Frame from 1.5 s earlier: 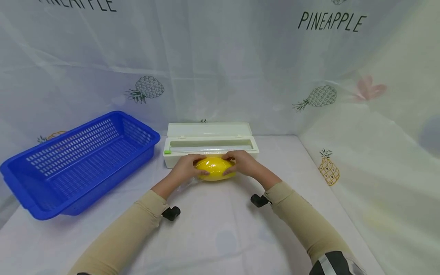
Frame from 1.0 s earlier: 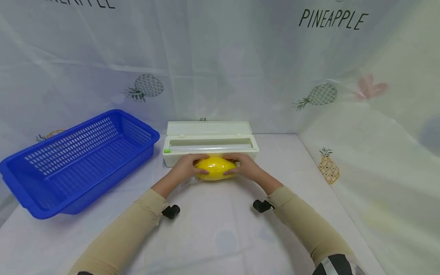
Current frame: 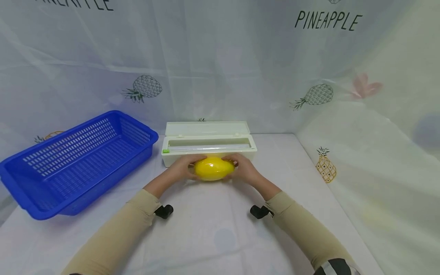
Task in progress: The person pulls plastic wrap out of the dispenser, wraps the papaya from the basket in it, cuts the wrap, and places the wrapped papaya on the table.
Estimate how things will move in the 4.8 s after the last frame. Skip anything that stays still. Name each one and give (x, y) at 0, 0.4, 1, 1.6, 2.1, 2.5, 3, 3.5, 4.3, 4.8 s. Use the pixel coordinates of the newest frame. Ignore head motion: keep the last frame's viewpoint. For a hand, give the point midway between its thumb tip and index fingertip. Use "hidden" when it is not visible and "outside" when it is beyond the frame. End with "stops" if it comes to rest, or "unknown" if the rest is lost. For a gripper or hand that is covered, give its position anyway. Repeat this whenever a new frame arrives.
clear plastic wrap sheet: (212, 163) (210, 164) (212, 163) (213, 162) (213, 162) (213, 161) (212, 162) (212, 164) (208, 165) (204, 167)
left hand: (203, 169) (189, 168) (205, 174) (205, 170) (204, 168) (204, 166) (203, 165) (203, 167) (196, 168) (176, 176)
right hand: (223, 170) (224, 170) (224, 169) (224, 168) (224, 171) (225, 167) (224, 167) (223, 169) (210, 167) (210, 167)

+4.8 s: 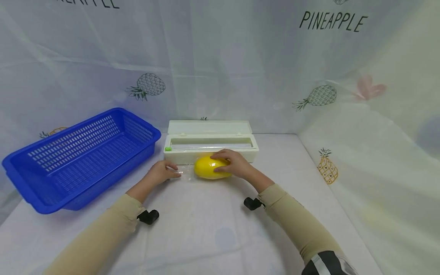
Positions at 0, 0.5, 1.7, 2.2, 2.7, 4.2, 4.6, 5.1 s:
green slide cutter: (168, 149) (168, 149) (168, 149) (168, 149) (168, 149) (198, 148) (212, 148) (215, 148)
left hand: (178, 174) (174, 178) (171, 152) (173, 148) stops
right hand: (212, 166) (212, 166) (214, 169) (193, 155) (170, 149) (198, 152) (212, 151) (215, 152)

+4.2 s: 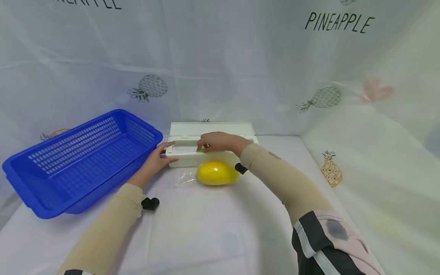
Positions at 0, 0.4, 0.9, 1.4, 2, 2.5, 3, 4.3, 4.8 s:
green slide cutter: (201, 150) (215, 150) (218, 150) (230, 150) (240, 149) (254, 149) (258, 149) hidden hidden
left hand: (175, 150) (174, 150) (174, 151) (174, 151) (174, 150) (174, 150) (173, 150) (168, 155) (201, 157)
right hand: (201, 154) (215, 154) (217, 154) (229, 153) (240, 153) (254, 153) (254, 153) (230, 155) (229, 159)

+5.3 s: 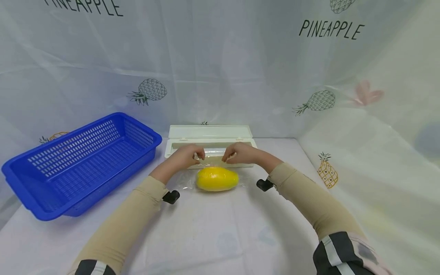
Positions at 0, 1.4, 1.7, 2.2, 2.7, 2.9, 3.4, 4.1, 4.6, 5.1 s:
clear plastic wrap sheet: (214, 173) (215, 178) (215, 178) (215, 184) (214, 180) (214, 178) (213, 177) (212, 178) (210, 184) (211, 188)
left hand: (201, 163) (207, 181) (206, 181) (204, 183) (204, 179) (204, 178) (204, 174) (204, 180) (201, 181) (211, 174)
right hand: (225, 164) (224, 170) (224, 172) (224, 182) (223, 178) (222, 177) (224, 173) (213, 177) (214, 183) (219, 186)

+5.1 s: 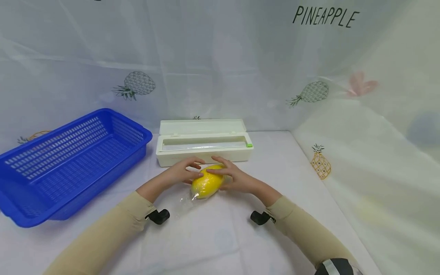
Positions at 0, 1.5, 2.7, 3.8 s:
clear plastic wrap sheet: (205, 185) (216, 191) stops
left hand: (204, 171) (216, 177) (214, 175) (212, 173)
right hand: (213, 183) (228, 216) (232, 214) (225, 224)

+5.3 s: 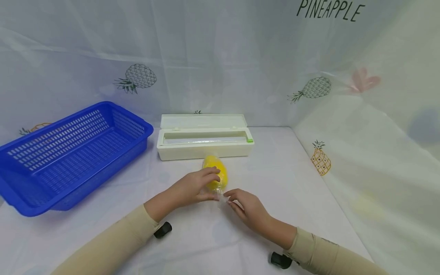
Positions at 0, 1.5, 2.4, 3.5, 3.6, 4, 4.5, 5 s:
left hand: (220, 193) (219, 173) (217, 173) (220, 179) (221, 179) (221, 179) (214, 175) (207, 171)
right hand: (228, 204) (228, 171) (225, 171) (227, 173) (227, 174) (227, 174) (233, 164) (217, 169)

